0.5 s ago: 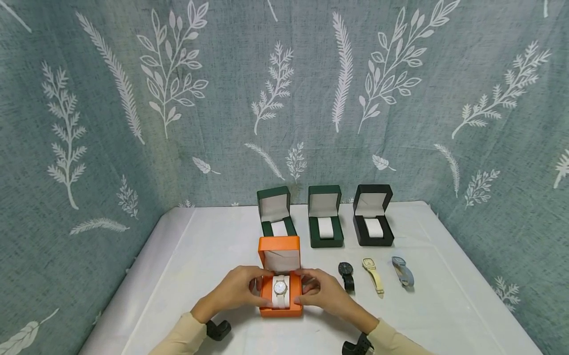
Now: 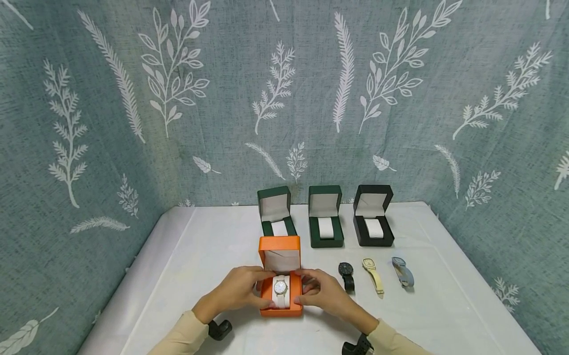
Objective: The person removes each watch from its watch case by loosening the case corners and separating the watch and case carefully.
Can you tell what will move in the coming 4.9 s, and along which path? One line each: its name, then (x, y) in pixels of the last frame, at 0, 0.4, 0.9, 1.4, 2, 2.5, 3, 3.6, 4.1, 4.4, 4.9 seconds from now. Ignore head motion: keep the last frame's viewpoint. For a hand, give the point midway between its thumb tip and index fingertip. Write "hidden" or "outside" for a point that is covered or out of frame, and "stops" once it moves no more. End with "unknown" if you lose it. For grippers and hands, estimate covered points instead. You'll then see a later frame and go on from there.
white-strap wristwatch: (280, 289) (280, 289) (280, 289) (280, 289) (280, 288) (280, 282) (280, 280) (282, 281) (284, 279) stops
white watch cushion: (281, 293) (281, 293) (281, 293) (281, 293) (281, 291) (281, 284) (281, 283) (283, 284) stops
right hand: (287, 284) (287, 284) (287, 284) (287, 284) (287, 285) (287, 285) (282, 281) (275, 282) stops

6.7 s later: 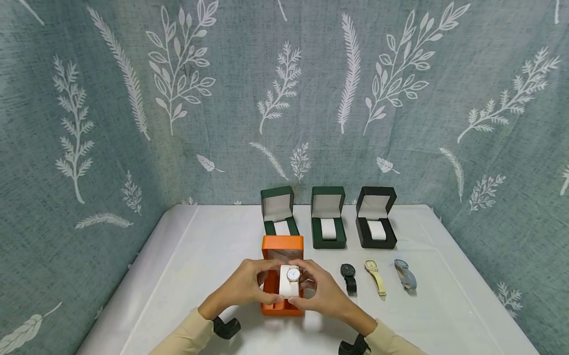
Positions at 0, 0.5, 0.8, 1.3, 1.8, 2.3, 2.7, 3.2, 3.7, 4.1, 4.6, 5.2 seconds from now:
white-strap wristwatch: (293, 276) (294, 276) (298, 277) (315, 276) (316, 275) (320, 275) (316, 275) (311, 284) (313, 283) (315, 283) stops
right hand: (282, 278) (283, 278) (287, 278) (304, 277) (306, 276) (309, 275) (310, 274) (311, 276) (312, 277) (313, 285) stops

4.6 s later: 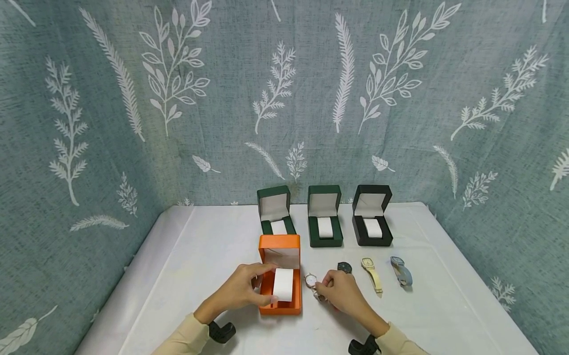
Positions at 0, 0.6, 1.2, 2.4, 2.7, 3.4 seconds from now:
right hand: (312, 286) (315, 283) (310, 277) (289, 288) stops

